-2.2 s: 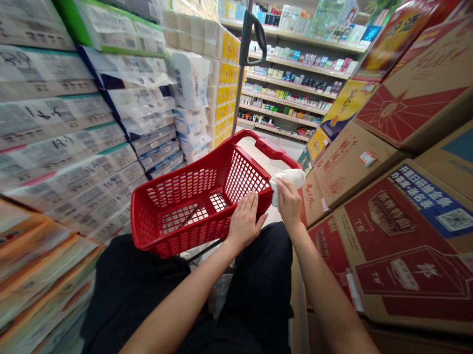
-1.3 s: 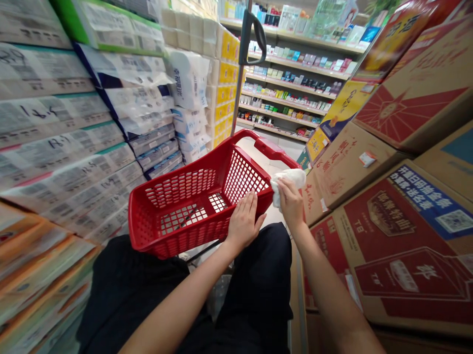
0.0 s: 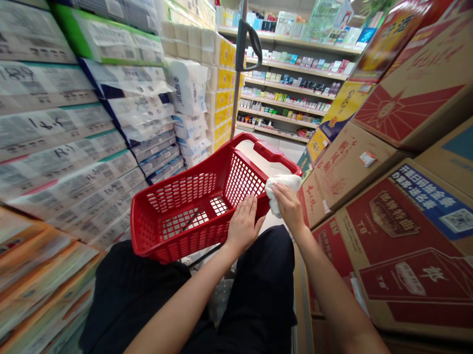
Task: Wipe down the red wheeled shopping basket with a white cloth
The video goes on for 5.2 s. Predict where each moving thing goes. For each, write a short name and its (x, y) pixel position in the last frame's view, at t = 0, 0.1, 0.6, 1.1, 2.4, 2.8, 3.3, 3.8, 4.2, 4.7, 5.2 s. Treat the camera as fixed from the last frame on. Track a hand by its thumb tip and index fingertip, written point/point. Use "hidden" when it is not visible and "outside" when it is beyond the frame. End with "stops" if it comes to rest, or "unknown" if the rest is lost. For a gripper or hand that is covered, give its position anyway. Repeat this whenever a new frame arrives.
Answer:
white cloth: (282, 189) (292, 183) (276, 191) (297, 183) (275, 190) (297, 180) (275, 190) (294, 178) (274, 193) (296, 181) (281, 189)
right hand: (277, 194)/(269, 188) (288, 186)/(281, 180) (268, 200)/(260, 192) (297, 177)/(290, 172) (264, 199)/(257, 192) (295, 179)/(288, 173) (264, 200)/(256, 194) (290, 181)/(284, 176) (263, 202)/(255, 194) (303, 179)/(297, 173) (274, 197)/(265, 190)

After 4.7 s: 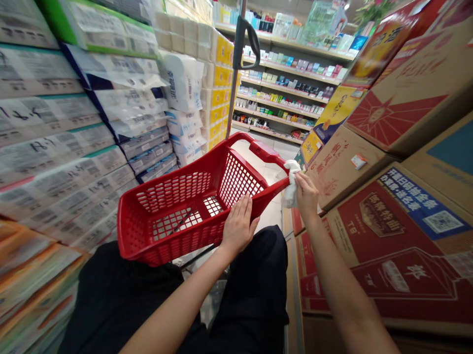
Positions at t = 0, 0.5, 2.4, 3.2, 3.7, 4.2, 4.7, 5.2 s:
white cloth: (290, 182) (276, 189) (270, 230) (289, 239) (283, 258) (267, 268) (277, 268) (253, 242)
left hand: (258, 218)/(252, 198) (258, 218)/(252, 198) (256, 217)/(260, 217) (262, 241)/(263, 247) (248, 269)/(259, 235) (230, 257)/(244, 263) (263, 250)/(265, 254) (236, 233)/(241, 230)
right hand: (298, 180)/(291, 173) (269, 197)/(260, 190) (351, 186)/(356, 145) (310, 208)/(312, 209) (313, 219)/(301, 225) (308, 235)/(309, 235) (302, 222)/(280, 233) (275, 242)/(268, 233)

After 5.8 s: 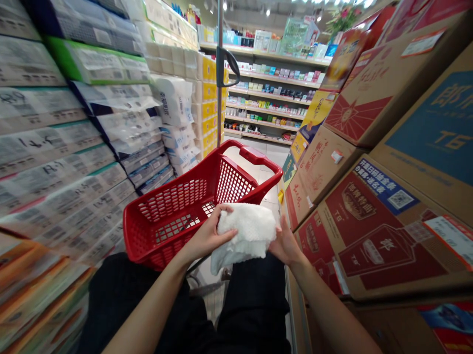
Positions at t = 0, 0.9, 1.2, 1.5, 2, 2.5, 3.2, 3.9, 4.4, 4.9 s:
red wheeled shopping basket: (201, 208) (201, 208) (201, 208) (203, 207) (209, 205) (228, 193) (236, 181) (218, 187) (217, 184) (220, 181)
white cloth: (245, 234) (251, 242) (251, 243) (288, 165) (280, 179) (294, 192) (220, 190) (197, 209) (198, 201) (205, 196)
left hand: (239, 231)/(234, 210) (230, 229)/(234, 235) (236, 232)/(238, 218) (229, 219)/(225, 204) (225, 220)/(225, 212) (224, 196)/(229, 200) (211, 183)/(219, 186) (186, 213)/(190, 196) (190, 210)/(190, 188) (195, 208)/(191, 188)
right hand: (273, 218)/(253, 219) (276, 226)/(267, 220) (259, 233)/(254, 231) (289, 175)/(286, 164) (280, 186)/(274, 184) (293, 203)/(288, 196) (216, 197)/(219, 189) (186, 221)/(192, 207) (190, 211)/(189, 197) (206, 213)/(199, 197)

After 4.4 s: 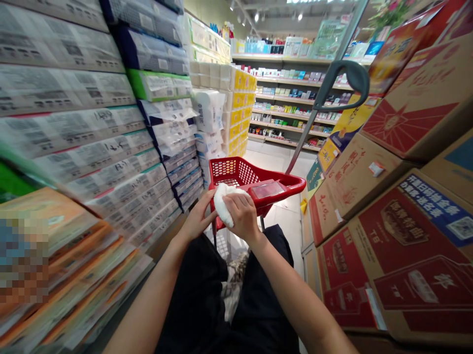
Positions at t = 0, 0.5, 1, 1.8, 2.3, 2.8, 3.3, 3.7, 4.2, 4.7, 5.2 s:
red wheeled shopping basket: (245, 189) (248, 186) (240, 189) (234, 189) stops
white cloth: (228, 204) (235, 199) (257, 192) (249, 198) (251, 198) (223, 203) (256, 197) (228, 205) (239, 203) (261, 196) (230, 202)
left hand: (221, 211)/(221, 191) (225, 209)/(222, 191) (218, 214)/(220, 196) (215, 214)/(218, 197) (209, 214)/(216, 196) (204, 217)/(213, 193) (204, 221)/(214, 199) (209, 225)/(211, 200) stops
right hand: (221, 212)/(221, 199) (234, 216)/(229, 199) (255, 209)/(248, 193) (241, 217)/(237, 196) (252, 217)/(242, 200) (220, 226)/(210, 206) (252, 215)/(248, 196) (225, 226)/(217, 208) (231, 223)/(228, 201) (258, 215)/(254, 196) (227, 222)/(217, 207)

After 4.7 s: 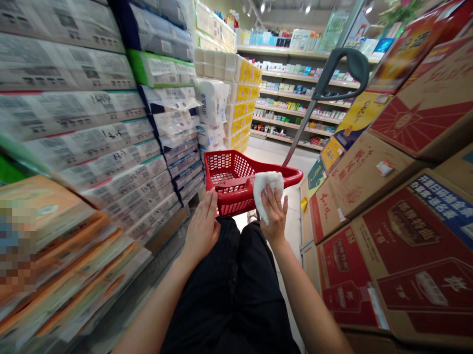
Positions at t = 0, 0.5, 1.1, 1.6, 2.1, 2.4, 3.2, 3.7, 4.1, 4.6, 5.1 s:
white cloth: (268, 192) (235, 197) (231, 200) (260, 193) (246, 196) (263, 190) (257, 191) (257, 193) (235, 196) (269, 190) (237, 196)
right hand: (264, 211)/(260, 191) (231, 218)/(222, 201) (221, 221)/(216, 200) (254, 214)/(252, 193) (245, 217)/(238, 198) (255, 212)/(254, 189) (249, 213)/(247, 190) (257, 214)/(250, 194) (225, 218)/(221, 195) (266, 211)/(262, 190) (238, 217)/(228, 198)

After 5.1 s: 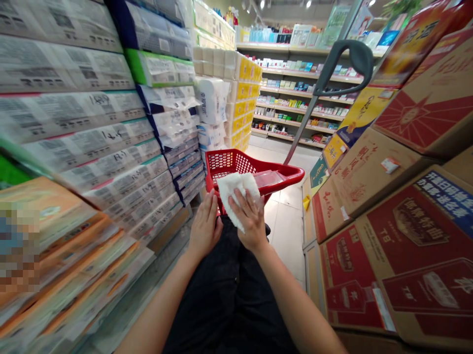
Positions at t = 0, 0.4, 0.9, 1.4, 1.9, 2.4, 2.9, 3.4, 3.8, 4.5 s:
white cloth: (238, 196) (258, 190) (262, 192) (230, 197) (266, 189) (242, 195) (244, 198) (269, 192) (231, 200) (242, 197)
right hand: (239, 217)/(229, 198) (252, 212)/(249, 190) (261, 212)/(254, 192) (225, 221)/(218, 199) (261, 212)/(257, 189) (243, 218)/(233, 198) (236, 220)/(231, 196) (267, 214)/(260, 192) (228, 222)/(221, 200) (234, 218)/(229, 195)

